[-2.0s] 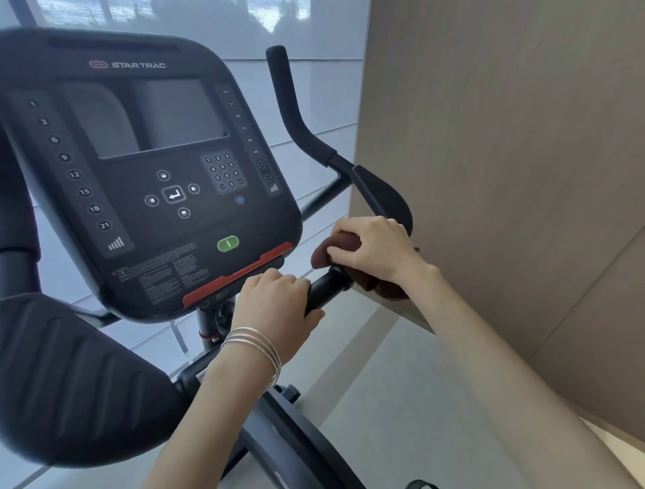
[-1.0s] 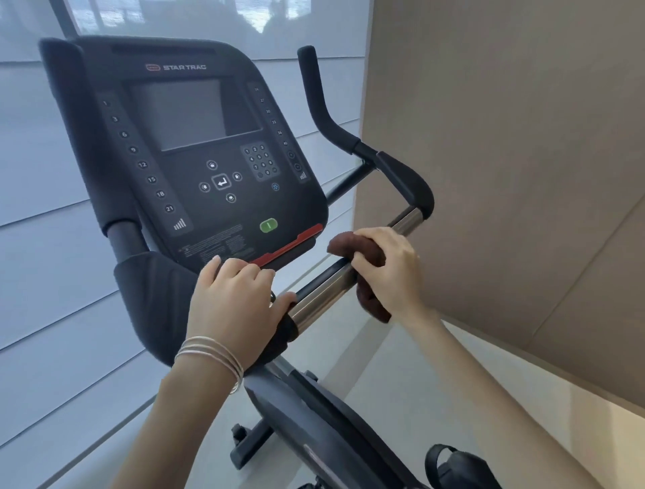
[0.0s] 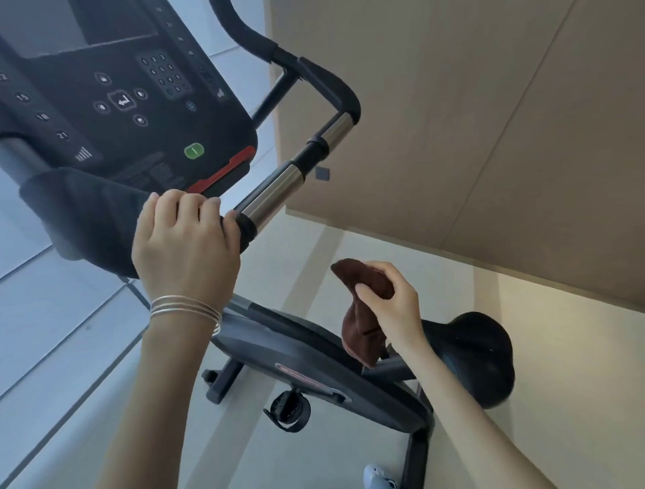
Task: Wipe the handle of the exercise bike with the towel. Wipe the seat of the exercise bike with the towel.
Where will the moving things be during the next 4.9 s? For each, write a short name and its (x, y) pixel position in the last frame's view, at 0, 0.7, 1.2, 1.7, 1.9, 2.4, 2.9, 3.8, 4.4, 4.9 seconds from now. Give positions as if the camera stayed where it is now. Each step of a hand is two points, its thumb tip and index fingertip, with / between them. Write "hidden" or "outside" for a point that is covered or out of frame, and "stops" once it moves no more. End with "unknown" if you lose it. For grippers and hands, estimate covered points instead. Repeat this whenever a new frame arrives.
dark brown towel: (363, 308) (422, 325) (438, 337) (449, 337) (469, 347) (482, 346) (491, 329) (501, 350) (468, 369) (472, 382)
left hand: (226, 205)/(208, 210) (393, 335)/(389, 308) (401, 343)/(392, 314) (424, 336)/(418, 308) (424, 337)/(418, 315) (422, 337)/(416, 319) (421, 339)/(417, 320) (422, 339)/(418, 319) (411, 337)/(417, 319) (407, 334)/(417, 319)
right hand: (357, 289)/(357, 269) (413, 326)/(411, 312) (431, 338)/(423, 325) (440, 331)/(434, 320) (465, 347)/(459, 332) (472, 347)/(468, 327) (481, 314)/(479, 302) (492, 343)/(487, 327) (460, 367)/(462, 350) (467, 388)/(467, 370)

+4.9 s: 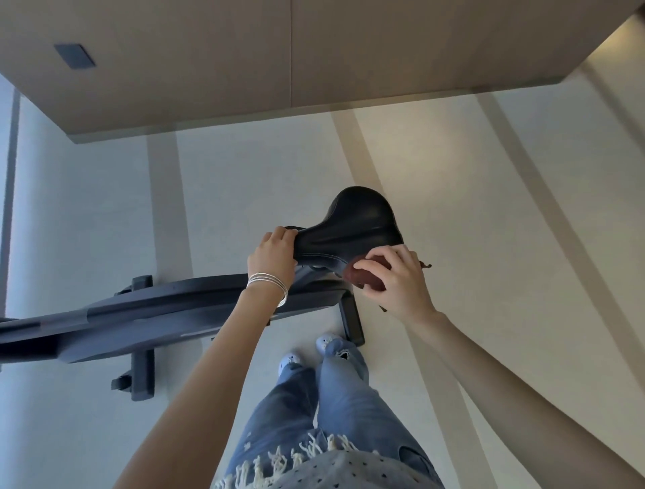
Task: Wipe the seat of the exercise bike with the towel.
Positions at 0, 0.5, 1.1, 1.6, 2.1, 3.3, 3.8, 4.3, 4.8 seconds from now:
dark brown towel: (371, 274) (382, 272) (386, 259) (346, 269) (359, 274) (370, 231) (311, 223) (326, 217) (353, 197)
left hand: (289, 258)/(293, 232) (303, 254)/(294, 231) (303, 254)/(293, 233) (272, 266)/(266, 242) (277, 277)/(268, 247) (309, 260)/(278, 242) (300, 252)/(272, 240) (301, 250)/(280, 231) (315, 251)/(296, 223)
right hand: (369, 281)/(362, 265) (377, 271)/(371, 253) (380, 254)/(378, 237) (345, 272)/(337, 259) (351, 290)/(343, 280) (368, 232)/(355, 221) (290, 226)/(277, 223) (299, 222)/(291, 222) (327, 194)/(316, 194)

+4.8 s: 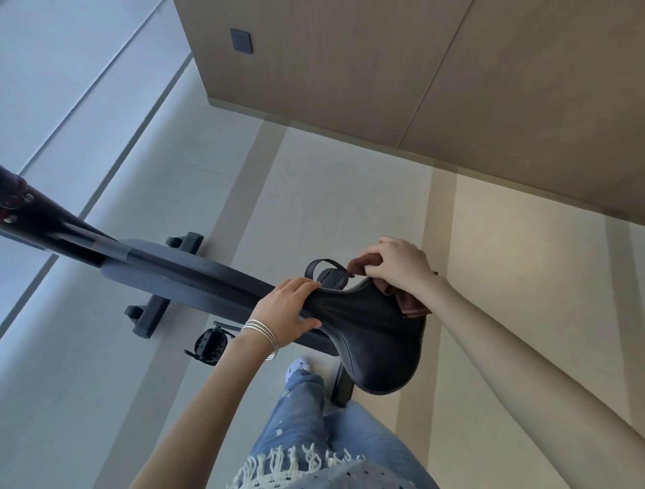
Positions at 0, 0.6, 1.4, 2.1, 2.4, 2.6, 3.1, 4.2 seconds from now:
dark brown towel: (391, 282) (424, 313) (412, 388) (383, 344) (322, 308) (366, 336) (384, 312) outside
left hand: (323, 317)/(321, 279) (318, 315)/(318, 284) (317, 313)/(315, 283) (294, 309)/(310, 275) (277, 310)/(283, 270) (289, 311)/(295, 271) (311, 317)/(317, 281) (428, 397)/(453, 361)
right hand: (367, 266)/(356, 259) (415, 285)/(411, 271) (408, 375)/(410, 354) (374, 335)/(381, 320) (308, 301)/(314, 286) (360, 319)/(359, 302) (377, 295)/(380, 280) (496, 478)/(510, 457)

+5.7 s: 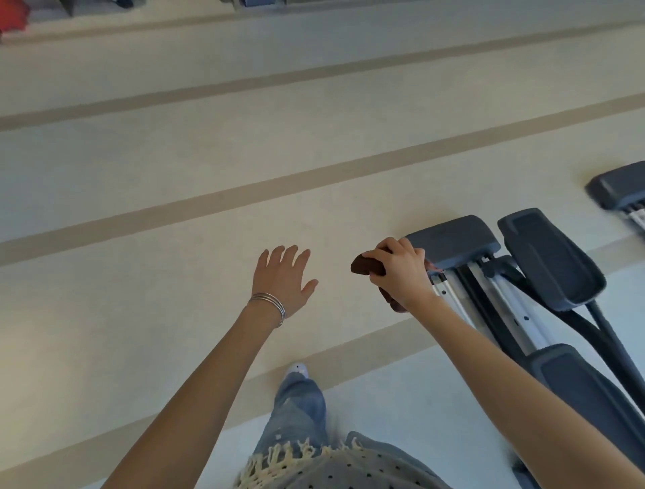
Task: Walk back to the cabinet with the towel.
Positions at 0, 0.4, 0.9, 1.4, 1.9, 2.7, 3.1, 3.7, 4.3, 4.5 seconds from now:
dark brown towel: (382, 276) (368, 215) (390, 143) (408, 103) (399, 39) outside outside outside outside outside
left hand: (314, 276)/(306, 245) (304, 207)/(298, 182) (338, 138)/(331, 120) (362, 95)/(356, 79) (363, 35)/(362, 15) outside outside outside outside outside
right hand: (374, 270)/(365, 253) (359, 209)/(353, 194) (382, 139)/(377, 130) (400, 99)/(396, 93) (393, 34)/(390, 30) outside outside outside outside outside

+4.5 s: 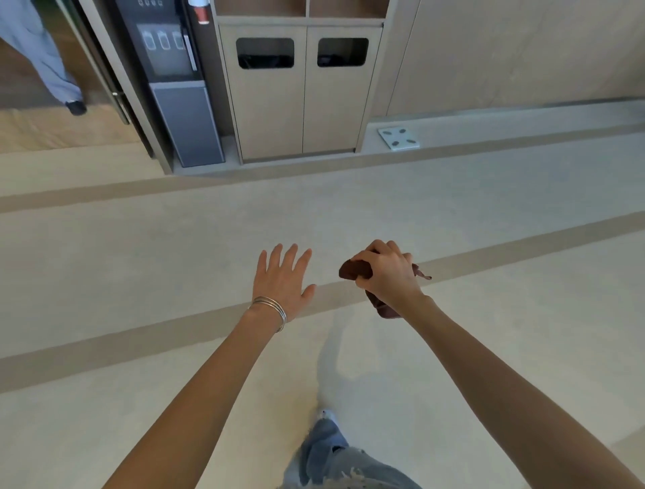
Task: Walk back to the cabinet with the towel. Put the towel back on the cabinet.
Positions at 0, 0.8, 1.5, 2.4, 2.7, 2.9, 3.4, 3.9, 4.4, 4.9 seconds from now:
dark brown towel: (370, 279) (354, 168) (346, 119) (342, 53) (343, 40) (349, 38) (365, 19) (355, 10) (348, 11) (350, 12)
left hand: (313, 279)/(307, 243) (317, 165)/(316, 142) (316, 112)/(315, 95) (318, 49)/(319, 36) (321, 38)/(323, 26) (328, 35)/(329, 23) (348, 21)/(345, 9) (339, 12)/(336, 1) (336, 10)/(332, 0) (345, 11)/(340, 1)
right hand: (360, 274)/(354, 258) (348, 163)/(344, 154) (339, 115)/(337, 109) (336, 49)/(334, 45) (338, 37)/(337, 32) (344, 34)/(342, 31) (360, 16)/(357, 12) (350, 8)/(346, 5) (345, 9)/(340, 4) (356, 9)/(351, 7)

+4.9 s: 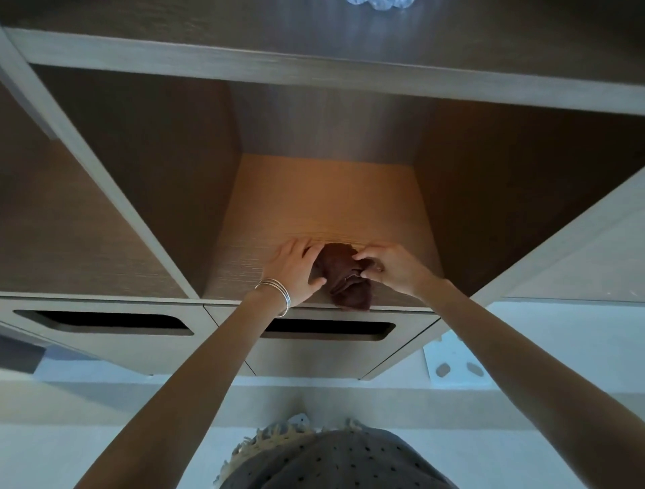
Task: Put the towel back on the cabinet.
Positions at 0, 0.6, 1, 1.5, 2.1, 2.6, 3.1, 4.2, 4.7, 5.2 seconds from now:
dark brown towel: (344, 275) (348, 274) (344, 266) (333, 265) (328, 261) (326, 262) (337, 263) (336, 262) (379, 224) (391, 179)
left hand: (326, 275)/(321, 238) (318, 284)/(319, 268) (313, 237)/(314, 229) (310, 247)/(316, 236) (303, 283)/(318, 272) (312, 281)/(316, 251) (312, 282)/(332, 253) (311, 290)/(326, 259) (354, 242)/(370, 220) (369, 193)/(382, 174)
right hand: (362, 274)/(352, 259) (352, 289)/(348, 254) (343, 254)/(342, 243) (338, 269)/(337, 251) (355, 298)/(342, 277) (339, 293)/(333, 268) (367, 282)/(353, 276) (353, 295)/(347, 276) (405, 250)/(391, 227) (405, 199)/(402, 180)

